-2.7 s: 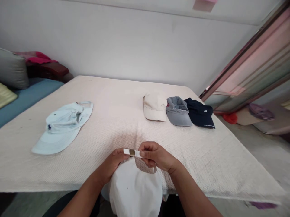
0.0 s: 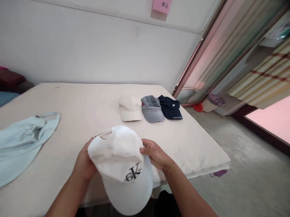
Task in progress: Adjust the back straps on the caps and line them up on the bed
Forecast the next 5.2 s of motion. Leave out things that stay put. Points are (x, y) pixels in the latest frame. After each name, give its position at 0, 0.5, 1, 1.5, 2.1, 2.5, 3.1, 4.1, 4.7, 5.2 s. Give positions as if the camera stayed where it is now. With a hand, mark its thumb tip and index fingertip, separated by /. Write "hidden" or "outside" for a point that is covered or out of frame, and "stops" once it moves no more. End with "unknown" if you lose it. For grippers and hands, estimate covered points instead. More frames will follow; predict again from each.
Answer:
white cap with CK logo: (123, 164) (189, 141) (186, 140) (180, 144) stops
light blue cap with polo logo: (23, 142) (23, 142) (23, 142) (23, 142) (23, 142) (13, 146) (101, 147) (89, 185) (98, 186) (94, 191)
right hand: (141, 150)/(136, 145) (196, 134)/(192, 130) (199, 135)/(196, 132) (201, 129)/(198, 123) (86, 182)/(75, 189) (73, 179)/(70, 183) (116, 134)/(112, 132) (119, 194)/(106, 185) (114, 150)/(109, 147) (116, 148)/(111, 144)

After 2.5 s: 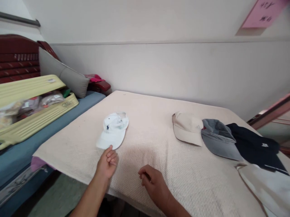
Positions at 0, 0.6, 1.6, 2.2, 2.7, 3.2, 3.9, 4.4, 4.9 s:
light blue cap with polo logo: (113, 130) (179, 160) (185, 198) (185, 204) (183, 206) (180, 208) (183, 215) (183, 216) outside
left hand: (114, 147)/(108, 153) (163, 189)/(166, 177) (149, 156)/(152, 162) (164, 171)/(165, 167) (163, 167)/(163, 164) (163, 167)/(165, 167) (167, 172)/(167, 175) (168, 175)/(168, 179) (171, 179)/(170, 184)
right hand: (142, 175)/(140, 177) (193, 154)/(185, 149) outside/(193, 209) (197, 172)/(186, 165) (203, 172)/(191, 163) (191, 162)/(185, 160) (183, 177)/(183, 181) (184, 180)/(183, 182) (181, 180)/(179, 186)

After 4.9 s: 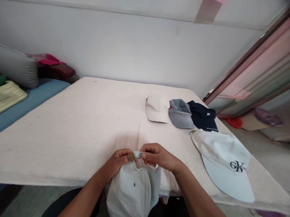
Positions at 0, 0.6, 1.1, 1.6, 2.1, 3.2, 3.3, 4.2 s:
light blue cap with polo logo: (133, 187) (133, 189) (133, 190) (132, 190) (133, 190) (132, 194) (132, 194) (133, 190)
left hand: (134, 157)/(134, 161) (135, 160)/(136, 162) (135, 160)/(136, 162) (133, 160)/(135, 161) (133, 160)/(135, 162) (135, 166)/(138, 168) (135, 166)/(137, 169) (134, 161)/(133, 165)
right hand: (141, 155)/(141, 160) (141, 157)/(143, 163) (141, 157)/(141, 162) (140, 157)/(141, 163) (140, 156)/(141, 162) (139, 167)/(144, 170) (140, 167)/(144, 171) (137, 159)/(140, 162)

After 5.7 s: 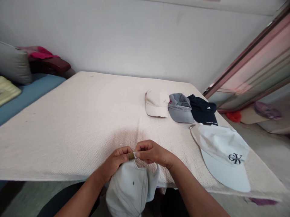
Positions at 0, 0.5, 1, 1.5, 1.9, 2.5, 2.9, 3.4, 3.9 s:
light blue cap with polo logo: (131, 184) (131, 185) (131, 187) (130, 185) (130, 183) (130, 185) (130, 186) (131, 182) (129, 175)
left hand: (133, 155)/(132, 158) (133, 154)/(131, 160) (135, 159)/(137, 160) (131, 156)/(132, 157) (130, 156)/(133, 153) (133, 158)/(133, 157) (134, 163)/(136, 156) (134, 156)/(134, 152) (123, 138)/(127, 141)
right hand: (136, 156)/(139, 157) (136, 157)/(137, 155) (136, 160)/(128, 153) (138, 154)/(133, 150) (137, 149)/(133, 149) (135, 155)/(134, 152) (132, 154)/(134, 151) (133, 150)/(135, 150) (139, 158)/(135, 153)

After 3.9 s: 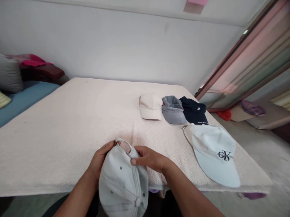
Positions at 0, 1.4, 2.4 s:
light blue cap with polo logo: (123, 180) (167, 153) (181, 166)
left hand: (117, 143)/(121, 145) (149, 141)/(148, 137) (100, 149)/(63, 130)
right hand: (132, 162)/(129, 157) (177, 138)/(175, 134) (139, 132)/(155, 107)

